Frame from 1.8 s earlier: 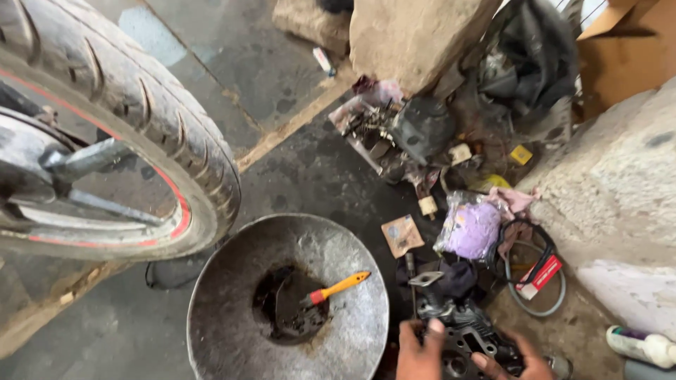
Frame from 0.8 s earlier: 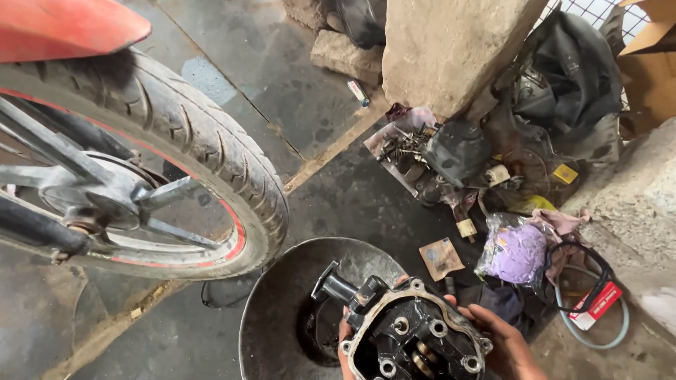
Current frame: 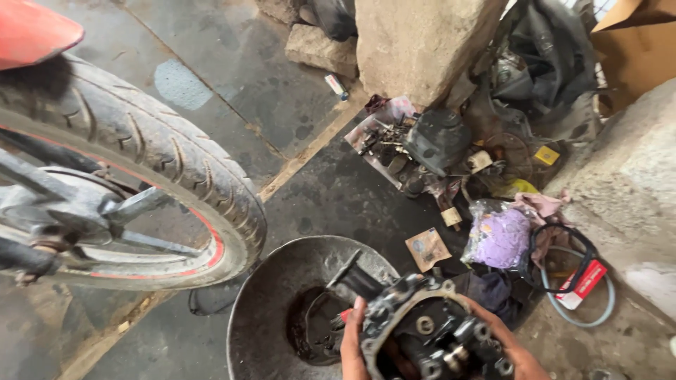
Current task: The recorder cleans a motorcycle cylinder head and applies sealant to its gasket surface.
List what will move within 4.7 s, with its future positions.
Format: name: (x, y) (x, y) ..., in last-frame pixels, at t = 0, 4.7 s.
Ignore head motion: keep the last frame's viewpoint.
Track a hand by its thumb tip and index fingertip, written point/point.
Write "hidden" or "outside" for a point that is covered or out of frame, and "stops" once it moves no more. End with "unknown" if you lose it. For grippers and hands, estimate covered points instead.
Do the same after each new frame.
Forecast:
black motorcycle cylinder head: (433, 338) (502, 371)
left hand: (356, 304)/(375, 304) (390, 336)/(384, 314)
right hand: (478, 365)/(473, 307) (534, 367)/(532, 333)

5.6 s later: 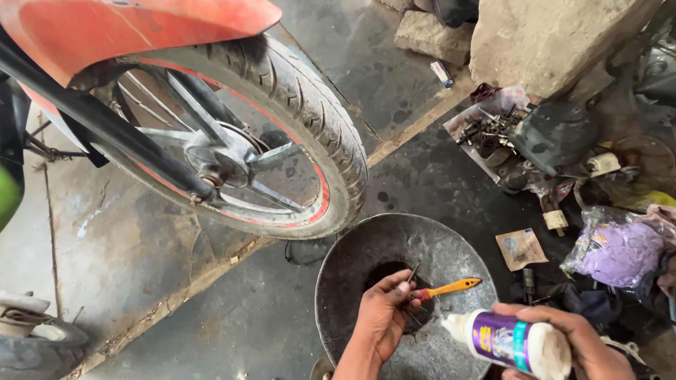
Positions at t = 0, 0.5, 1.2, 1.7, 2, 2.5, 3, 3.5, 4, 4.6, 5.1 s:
white squeeze bottle with purple label: (507, 341) (495, 306) (494, 345) (488, 352) (484, 355) (484, 340) (493, 329) (495, 317) (493, 317) (494, 331) (473, 335)
pair of thin metal engine valves: (411, 285) (426, 312) (446, 298) (412, 312) (411, 310) (420, 307) (413, 300) (409, 301) (407, 289) (410, 309) (446, 286)
left hand: (403, 281)/(409, 273) (425, 288)/(437, 295) (463, 308)/(458, 312) (414, 300)/(416, 287) (416, 300)/(421, 288) (422, 300)/(426, 290) (421, 300)/(421, 288) (413, 306)/(426, 291) (418, 290)/(418, 282) (414, 292)/(413, 286) (406, 304)/(402, 284)
right hand: (505, 364)/(518, 315) (502, 327)/(513, 287) (521, 340)/(489, 354) (491, 376)/(494, 327) (484, 377)/(482, 327) (485, 361)/(488, 317) (491, 349)/(498, 310) (493, 338)/(502, 301) (490, 341)/(499, 304) (489, 350)/(498, 313) (496, 351)/(498, 332)

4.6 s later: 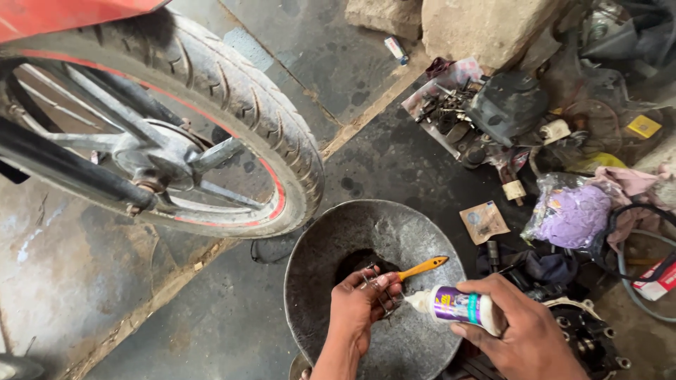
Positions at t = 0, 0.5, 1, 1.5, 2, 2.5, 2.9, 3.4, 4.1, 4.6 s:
black motorcycle cylinder head: (579, 338) (579, 338) (579, 338) (579, 338) (579, 338) (579, 338) (579, 338) (572, 340) (571, 339) (535, 359)
white squeeze bottle with purple label: (457, 306) (442, 310) (536, 327) (615, 367) (639, 367) (670, 359) outside outside outside outside
pair of thin metal engine valves: (378, 292) (412, 266) (443, 242) (442, 219) (442, 195) (442, 174) (438, 180) (433, 175) (433, 175) hidden
left hand: (380, 276)/(380, 269) (376, 288)/(371, 268) (439, 250)/(439, 236) (465, 191)/(467, 191) (452, 167)/(449, 165) (428, 165)/(433, 160) (434, 182)/(435, 169) (525, 346)/(532, 323) (530, 338)/(508, 312) (504, 326)/(465, 285)
right hand: (453, 325)/(461, 287) (463, 324)/(465, 304) (550, 333)/(551, 302) (623, 367)/(617, 342) outside unknown

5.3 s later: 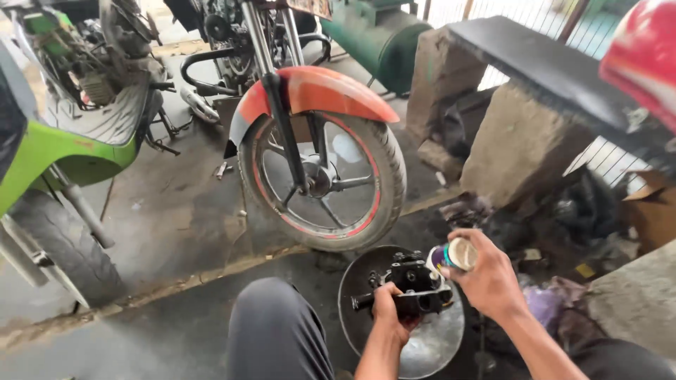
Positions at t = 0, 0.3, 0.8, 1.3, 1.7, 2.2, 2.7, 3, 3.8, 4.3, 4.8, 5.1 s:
black motorcycle cylinder head: (410, 285) (387, 273) (387, 271) (396, 280) (380, 271) (372, 270) (376, 273) (392, 289) (392, 289) (371, 264) (375, 262) (379, 265)
white squeeze bottle with purple label: (451, 256) (435, 245) (417, 237) (419, 247) (421, 249) (416, 246) (411, 245) (411, 238) (427, 232) (426, 228) (425, 233) (464, 217)
left hand: (397, 290)/(402, 291) (386, 286)/(374, 282) (393, 285)/(381, 266) (377, 264)/(373, 260) (365, 267)/(375, 268) (374, 269)/(379, 269) (383, 273)/(380, 271) (391, 287)/(357, 265) (374, 283)/(367, 275) (354, 262)/(370, 255) (357, 260)/(373, 255) (356, 267)/(366, 267)
right hand: (440, 272)/(450, 237) (428, 261)/(435, 229) (411, 246)/(419, 218) (413, 257)/(422, 231) (413, 263)/(421, 235) (407, 259)/(417, 232) (402, 259)/(411, 233) (403, 250)/(413, 223) (416, 242)/(429, 219) (417, 242)/(433, 213) (416, 246)/(428, 220) (462, 220)/(479, 202)

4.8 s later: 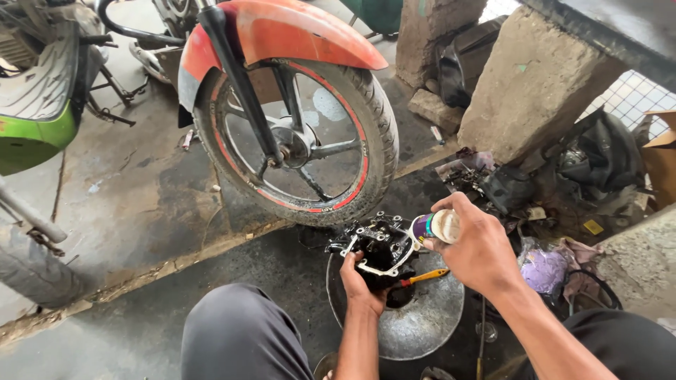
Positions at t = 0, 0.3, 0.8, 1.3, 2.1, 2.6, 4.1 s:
white squeeze bottle with purple label: (435, 227) (484, 204) (451, 240) (446, 229) (411, 244) (419, 242) (457, 226)
left hand: (357, 250)/(375, 243) (357, 255)/(368, 255) (354, 255)/(369, 246) (345, 254)/(370, 243) (340, 256)/(362, 246) (347, 253)/(372, 247) (356, 251)/(381, 243)
right hand: (424, 243)/(439, 210) (482, 208)/(503, 185) (437, 257)/(452, 218) (434, 245)/(450, 208) (400, 263)/(411, 230) (410, 256)/(422, 224) (444, 242)/(461, 215)

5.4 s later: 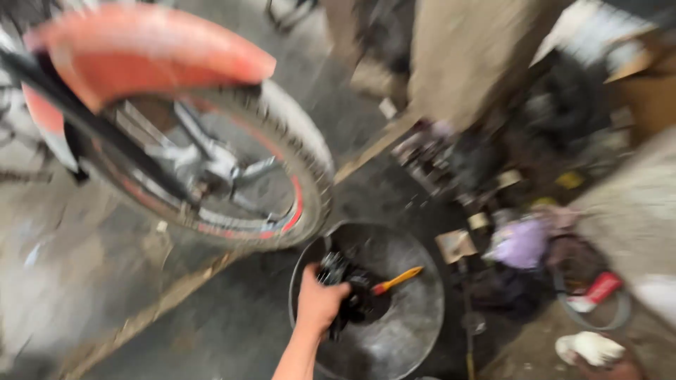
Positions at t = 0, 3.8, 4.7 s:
black motorcycle cylinder head: (346, 287) (323, 259) (323, 259)
white squeeze bottle with purple label: (589, 349) (514, 281) (514, 281)
orange-handled paintbrush: (395, 281) (395, 281) (390, 255)
left hand: (345, 287)/(320, 264) (318, 261)/(300, 253) (306, 269)/(307, 254)
right hand: (566, 259)/(575, 258) (428, 241)/(414, 221) (373, 251)/(371, 239)

